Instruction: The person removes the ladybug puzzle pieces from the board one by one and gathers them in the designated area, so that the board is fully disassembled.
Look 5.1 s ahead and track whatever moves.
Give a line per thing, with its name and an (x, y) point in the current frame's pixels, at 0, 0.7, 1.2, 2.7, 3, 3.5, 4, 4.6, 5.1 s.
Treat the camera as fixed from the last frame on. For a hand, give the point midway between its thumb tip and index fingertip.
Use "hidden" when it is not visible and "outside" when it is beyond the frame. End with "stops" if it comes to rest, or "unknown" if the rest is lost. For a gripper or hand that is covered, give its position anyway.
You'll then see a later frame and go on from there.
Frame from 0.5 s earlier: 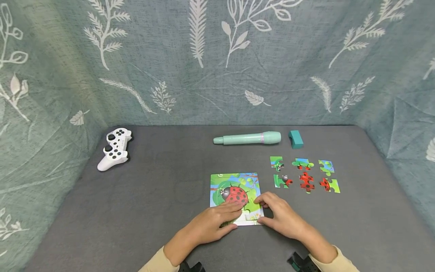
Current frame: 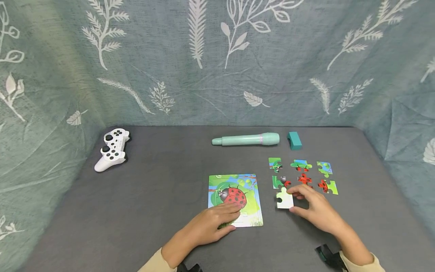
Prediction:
lime green and white corner puzzle piece: (285, 199) (334, 205) stops
green and white edge puzzle piece: hidden hidden hidden (233, 216) (233, 217) (234, 215) (235, 216) (241, 208) (270, 203)
left hand: (230, 218) (230, 218) (229, 218) (215, 212) stops
right hand: (277, 199) (325, 203) (325, 204) (231, 206) (229, 210) (230, 213) (229, 212) (235, 205) (263, 200)

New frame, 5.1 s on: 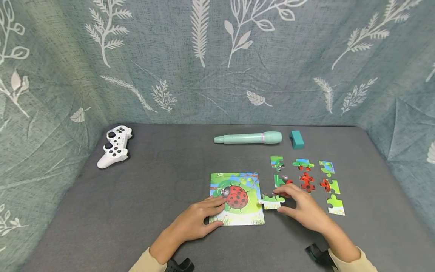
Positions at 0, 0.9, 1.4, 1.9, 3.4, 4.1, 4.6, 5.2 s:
green and white edge puzzle piece: (272, 202) (313, 204) stops
grassy green and white corner puzzle piece: hidden hidden hidden hidden (219, 214) (219, 214) (222, 210) (260, 205)
left hand: (217, 212) (217, 212) (217, 212) (216, 211) (210, 206) stops
right hand: (264, 199) (303, 201) (299, 197) (261, 196) (216, 211) (216, 211) (217, 209) (254, 202)

